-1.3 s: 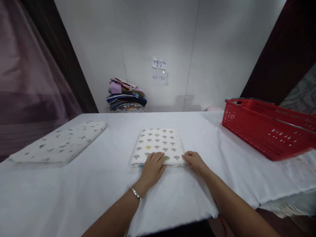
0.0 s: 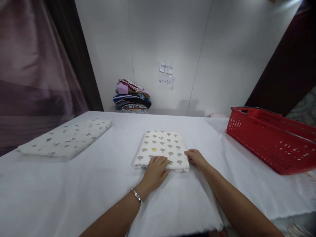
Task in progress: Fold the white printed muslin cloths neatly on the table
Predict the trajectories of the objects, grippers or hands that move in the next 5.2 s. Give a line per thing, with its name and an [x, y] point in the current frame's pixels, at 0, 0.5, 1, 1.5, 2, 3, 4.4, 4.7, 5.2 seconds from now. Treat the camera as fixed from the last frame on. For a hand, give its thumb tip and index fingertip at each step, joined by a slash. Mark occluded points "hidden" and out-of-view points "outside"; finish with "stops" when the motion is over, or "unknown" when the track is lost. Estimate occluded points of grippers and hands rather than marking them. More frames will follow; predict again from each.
left hand: [169, 170]/[171, 163] [173, 158]/[172, 150] [173, 159]/[173, 151] [173, 160]/[173, 151] [173, 159]/[173, 151] [158, 151]/[153, 143] [148, 151]/[143, 153] [146, 154]/[142, 156] [139, 170]/[142, 158]
right hand: [184, 152]/[189, 155] [182, 150]/[188, 153] [182, 147]/[187, 150] [182, 143]/[185, 146] [180, 140]/[182, 140] unknown

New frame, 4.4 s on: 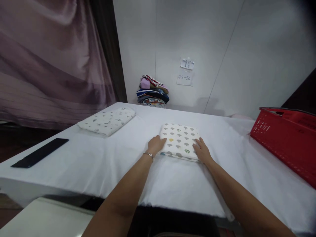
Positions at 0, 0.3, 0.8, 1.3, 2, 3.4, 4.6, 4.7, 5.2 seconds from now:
left hand: [166, 139]/[160, 140] [164, 141]/[160, 143] [157, 152]/[161, 143] [157, 149]/[161, 141] [171, 132]/[166, 126] [179, 139]/[175, 133] [179, 140]/[176, 134] [179, 140]/[177, 134] [172, 133]/[170, 131]
right hand: [194, 144]/[195, 140] [195, 143]/[195, 140] [193, 150]/[192, 145] [192, 150]/[191, 145] [192, 150]/[190, 144] [197, 130]/[196, 133] [183, 133]/[186, 128] [183, 134]/[186, 129] [206, 139]/[204, 138]

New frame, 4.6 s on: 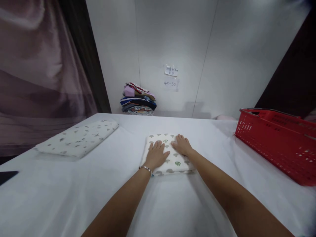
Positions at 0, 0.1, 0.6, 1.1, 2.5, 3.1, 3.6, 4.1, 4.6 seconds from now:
folded white muslin cloth with gray tree print: [168, 153] [168, 152] [170, 152] [165, 149] [163, 151] stops
left hand: [168, 151]/[165, 144] [168, 152]/[165, 144] [160, 145]/[157, 142] [150, 147]/[144, 141] [179, 172]/[181, 161] [178, 177]/[183, 166] [174, 172]/[183, 163] [160, 167]/[170, 167] [140, 168]/[151, 160]
right hand: [172, 143]/[175, 137] [172, 144]/[175, 137] [196, 147]/[194, 145] [193, 154]/[191, 150] [188, 162]/[186, 158] [187, 163]/[186, 158] [186, 141]/[186, 136] [180, 146]/[181, 144] [188, 154]/[186, 151]

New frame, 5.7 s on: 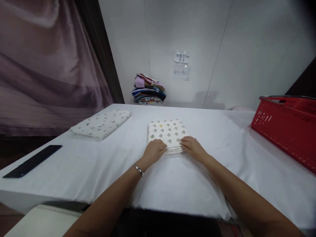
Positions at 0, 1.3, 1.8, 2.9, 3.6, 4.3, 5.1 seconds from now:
left hand: [166, 149]/[167, 149] [165, 145]/[166, 148] [165, 148]/[165, 152] [167, 151]/[168, 151] [167, 148]/[167, 151] [172, 160]/[174, 148] [167, 138]/[162, 131]
right hand: [182, 146]/[179, 146] [184, 144]/[182, 146] [184, 146]/[181, 148] [182, 149]/[178, 147] [179, 154]/[173, 149] [174, 135]/[171, 130] [174, 138]/[176, 132]

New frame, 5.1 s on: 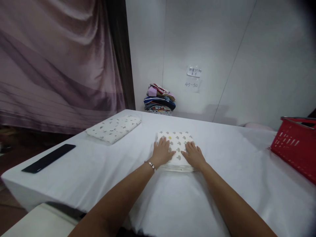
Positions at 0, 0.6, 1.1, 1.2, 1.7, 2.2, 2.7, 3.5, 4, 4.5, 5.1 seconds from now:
left hand: [176, 151]/[171, 142] [175, 154]/[168, 144] [174, 155]/[168, 145] [173, 156]/[168, 146] [170, 138]/[163, 133] [170, 139]/[163, 134] [170, 139]/[164, 134] [170, 139]/[164, 134] [179, 164]/[178, 152] [173, 172]/[177, 160] [177, 172]/[184, 165]
right hand: [183, 152]/[185, 145] [182, 149]/[183, 143] [180, 142]/[183, 137] [180, 142]/[183, 137] [179, 142]/[182, 136] [178, 136]/[182, 130] [179, 137]/[183, 133] [195, 162]/[196, 155] [196, 167]/[196, 155] [199, 172]/[192, 160] [205, 158]/[198, 154]

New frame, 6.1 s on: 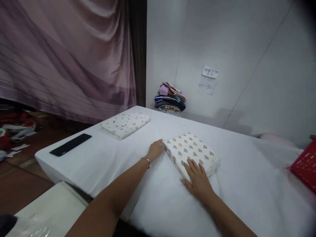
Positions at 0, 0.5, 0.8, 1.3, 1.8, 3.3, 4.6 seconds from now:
folded white muslin cloth with gray tree print: [191, 154] [190, 153] [190, 153] [193, 154] [192, 160] [188, 160] [186, 160]
left hand: [163, 146]/[163, 140] [164, 144]/[168, 141] [164, 144]/[168, 142] [176, 144]/[176, 139] [179, 159]/[175, 157] [186, 148]/[185, 141] [186, 151]/[181, 141]
right hand: [184, 180]/[183, 164] [188, 178]/[184, 165] [187, 178]/[184, 165] [187, 180]/[184, 164] [208, 193]/[197, 175] [187, 148]/[195, 142] [193, 150]/[201, 145]

